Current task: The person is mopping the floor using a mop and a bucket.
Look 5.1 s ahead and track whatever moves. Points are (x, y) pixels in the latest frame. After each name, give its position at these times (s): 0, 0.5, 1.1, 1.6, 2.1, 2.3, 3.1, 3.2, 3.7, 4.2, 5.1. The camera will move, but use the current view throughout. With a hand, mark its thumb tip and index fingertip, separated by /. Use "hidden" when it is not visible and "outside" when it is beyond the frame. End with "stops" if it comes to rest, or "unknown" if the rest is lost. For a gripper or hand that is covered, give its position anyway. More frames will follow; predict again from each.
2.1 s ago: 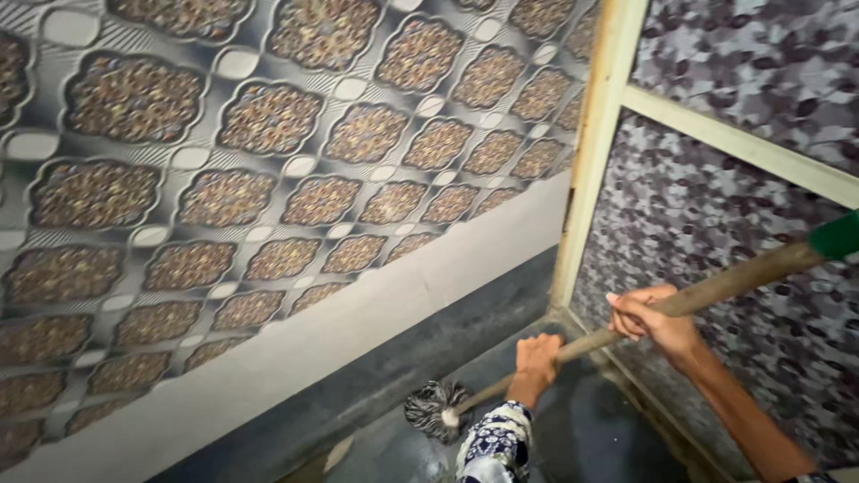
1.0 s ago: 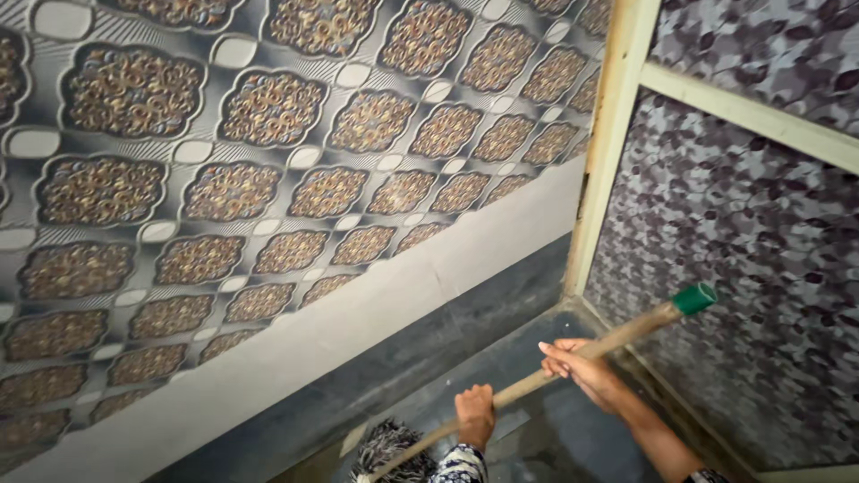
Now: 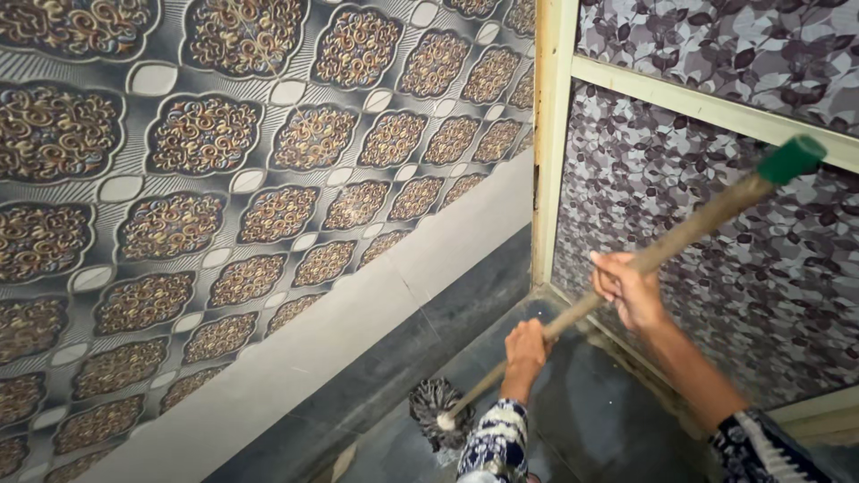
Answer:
string mop with wooden handle and green tip: (584, 307) (571, 342) (489, 394) (580, 307) (600, 317) (549, 359) (603, 277) (614, 279) (598, 302) (534, 356) (599, 285)
left hand: (553, 338)/(539, 334) (539, 361)/(530, 358) (473, 414)/(456, 402) (546, 325)/(544, 317) (574, 350)/(559, 344) (526, 386)/(512, 377) (576, 304)/(574, 293) (584, 305)/(582, 297) (576, 336)/(568, 322) (510, 387)/(500, 372) (567, 326)/(563, 303)
right hand: (596, 255)/(615, 283) (595, 288)/(617, 316) (498, 353)/(520, 376) (603, 259)/(625, 291) (626, 267)/(642, 292) (567, 318)/(586, 341) (631, 214)/(656, 248) (635, 221)/(657, 254) (625, 245)/(647, 273) (549, 314)/(569, 336) (619, 225)/(636, 256)

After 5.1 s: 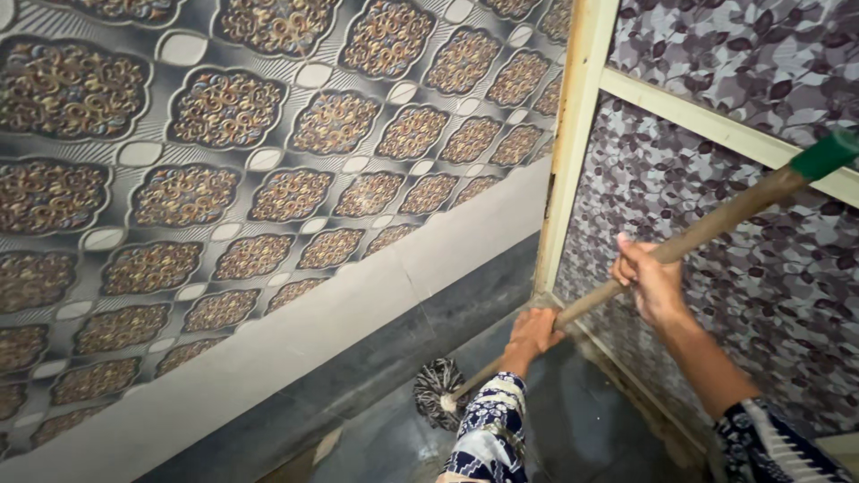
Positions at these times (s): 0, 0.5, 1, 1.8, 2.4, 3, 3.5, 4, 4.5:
string mop with wooden handle and green tip: (597, 297) (514, 346) (554, 317) (533, 354) (581, 305) (613, 303) (520, 392) (592, 304) (636, 290)
left hand: (562, 335)/(560, 312) (496, 372)/(484, 366) (524, 344)/(520, 333) (515, 382)/(504, 372) (551, 338)/(543, 327) (578, 331)/(577, 321) (499, 405)/(488, 396) (564, 325)/(555, 321) (606, 320)/(595, 306)
right hand: (622, 238)/(637, 269) (535, 293)/(546, 313) (585, 253)/(604, 286) (563, 299)/(573, 321) (620, 240)/(643, 277) (646, 263)/(669, 282) (540, 366)/(562, 380) (625, 257)/(651, 283) (664, 245)/(689, 267)

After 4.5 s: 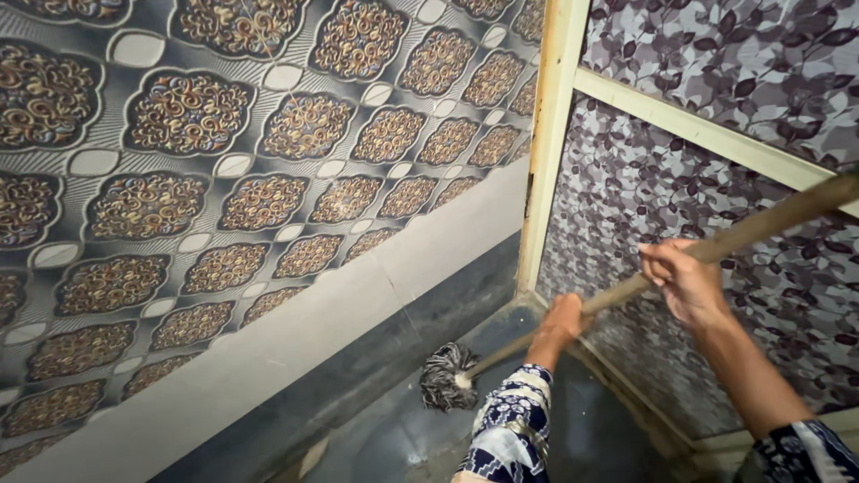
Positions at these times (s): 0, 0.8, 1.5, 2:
string mop with wooden handle and green tip: (620, 291) (524, 337) (559, 291) (575, 305)
left hand: (593, 320)/(581, 307) (505, 362)/(492, 354) (538, 316)/(528, 309) (553, 331)/(538, 325)
right hand: (646, 247)/(670, 267) (539, 297)/(558, 311) (581, 243)/(602, 264) (598, 261)/(621, 277)

